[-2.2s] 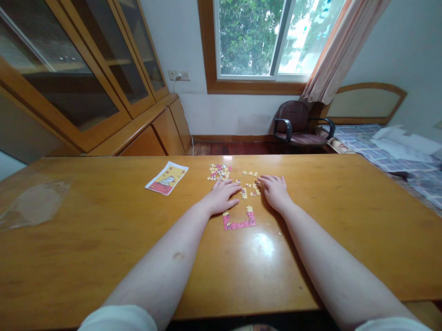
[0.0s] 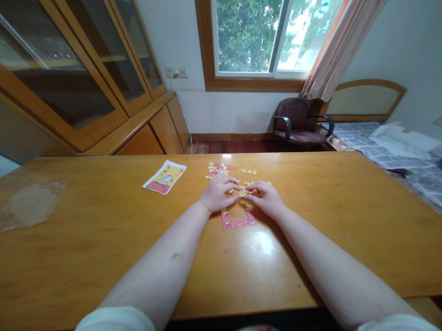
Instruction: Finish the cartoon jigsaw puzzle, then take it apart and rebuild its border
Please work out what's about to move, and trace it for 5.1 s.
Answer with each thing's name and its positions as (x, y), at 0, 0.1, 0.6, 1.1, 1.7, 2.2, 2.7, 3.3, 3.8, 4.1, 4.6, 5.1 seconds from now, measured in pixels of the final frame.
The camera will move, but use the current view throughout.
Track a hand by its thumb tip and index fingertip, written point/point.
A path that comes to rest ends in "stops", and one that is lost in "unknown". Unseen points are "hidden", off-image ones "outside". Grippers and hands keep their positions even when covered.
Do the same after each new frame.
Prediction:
yellow puzzle piece: (245, 193) (245, 194) (245, 200) (245, 199) (244, 199) (244, 199) (244, 199) (245, 199) (244, 197) (244, 196) (263, 186) (261, 187)
left hand: (240, 196)/(240, 193) (240, 196)/(240, 192) (239, 202)/(241, 196) (239, 205)/(242, 198) (239, 205)/(242, 198) (239, 205)/(242, 198) (238, 203)/(242, 201) (239, 204)/(242, 201) (238, 202)/(243, 199) (239, 203)/(243, 198) (238, 199)/(242, 198) (238, 198)/(242, 198)
right hand: (245, 196)/(245, 191) (244, 196)/(244, 192) (247, 200)/(247, 200) (247, 201)/(247, 201) (247, 201)/(246, 200) (246, 201)/(245, 203) (247, 200)/(246, 204) (247, 199)/(246, 204) (247, 198)/(244, 197) (247, 198)/(243, 196) (267, 185)/(263, 186) (265, 188)/(262, 189)

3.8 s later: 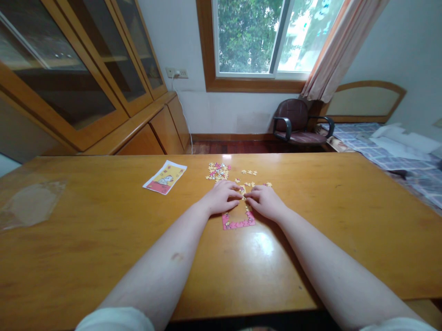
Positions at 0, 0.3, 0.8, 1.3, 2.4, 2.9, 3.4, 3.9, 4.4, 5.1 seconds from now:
yellow puzzle piece: (244, 198) (245, 197) (263, 186) (261, 188) hidden hidden hidden hidden hidden hidden
left hand: (239, 203)/(243, 200) (239, 203)/(244, 198) (238, 199)/(243, 198) (238, 198)/(242, 199) (234, 192)/(238, 193) stops
right hand: (248, 199)/(244, 197) (247, 199)/(243, 197) (267, 186)/(264, 186) (265, 188)/(262, 189) (261, 191)/(263, 191) (252, 194)/(250, 192) (250, 195)/(249, 183) (281, 181)/(276, 178) (274, 184)/(271, 184) (270, 184)/(268, 185)

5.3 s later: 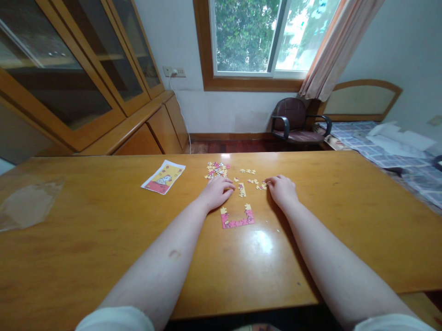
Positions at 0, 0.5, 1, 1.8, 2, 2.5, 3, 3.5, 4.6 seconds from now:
yellow puzzle piece: hidden hidden hidden (269, 182) (266, 183) (263, 183) (261, 182) (246, 200) (247, 201)
left hand: (232, 191)/(235, 191) (227, 186)/(231, 186) (224, 185)/(229, 185) (224, 189)/(232, 189) (225, 188)/(231, 189) (226, 188)/(231, 189) (233, 196)/(238, 199) (236, 215)/(248, 208) (235, 211)/(248, 208)
right hand: (269, 183)/(266, 183) (273, 183)/(268, 183) (268, 183)/(264, 183) (274, 183)/(268, 181) (270, 182)/(266, 182) (266, 184)/(265, 184) (262, 184)/(261, 183) (249, 201)/(246, 201) (248, 203)/(245, 205)

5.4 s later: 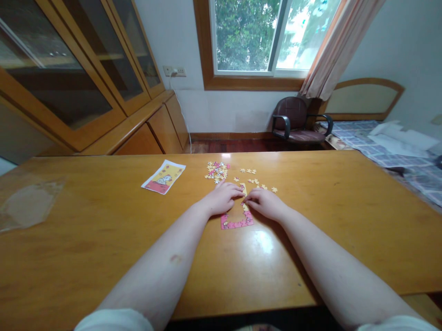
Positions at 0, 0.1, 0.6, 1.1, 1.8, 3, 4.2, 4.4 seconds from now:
yellow puzzle piece: (274, 189) (274, 189) (273, 189) (259, 188) (244, 198) stops
right hand: (248, 201)/(245, 203) (256, 194)/(253, 196) (275, 190)/(274, 192) (262, 190)/(261, 190) (245, 199)/(244, 199) (247, 201)/(246, 202) (248, 217)/(247, 207) (247, 216)/(248, 207)

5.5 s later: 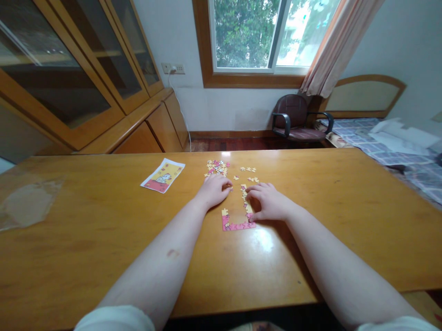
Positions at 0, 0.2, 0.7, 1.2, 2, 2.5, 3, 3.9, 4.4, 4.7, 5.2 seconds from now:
yellow puzzle piece: (264, 185) (264, 185) (264, 185) (264, 185) (264, 185) (264, 185) (263, 184) (267, 190) (262, 189) (246, 185) (231, 188)
left hand: (229, 188)/(231, 188) (230, 190)/(229, 189) (222, 190)/(219, 190) (221, 191)/(220, 190) (221, 184)/(222, 185) (222, 184)/(224, 186) (222, 184)/(224, 185) (220, 190)/(221, 190) (224, 190)/(223, 191) stops
right hand: (250, 221)/(247, 203) (249, 221)/(247, 202) (249, 217)/(243, 194) (252, 200)/(251, 190) (271, 181)/(265, 179) (269, 183)/(259, 180) (265, 186)/(262, 184) (267, 191)/(267, 190) (265, 192)/(265, 191) (251, 187)/(248, 188) (233, 189)/(232, 188)

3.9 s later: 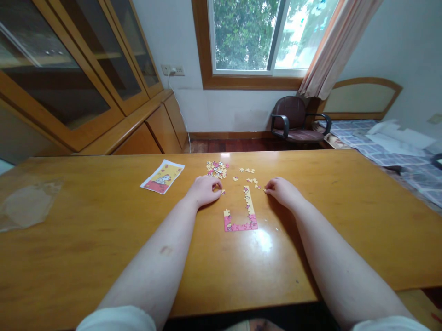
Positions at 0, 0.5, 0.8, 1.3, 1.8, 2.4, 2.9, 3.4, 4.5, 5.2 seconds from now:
yellow puzzle piece: (265, 190) (261, 190) (245, 186) (230, 189) stops
right hand: (266, 191)/(266, 191) (264, 193)/(264, 192) (249, 188)/(247, 188) (232, 189)/(231, 188) (231, 190)/(230, 189) (229, 190)/(229, 189) (229, 189)/(228, 190) (246, 173)/(241, 173) (251, 181)/(249, 182) (257, 181)/(255, 179)

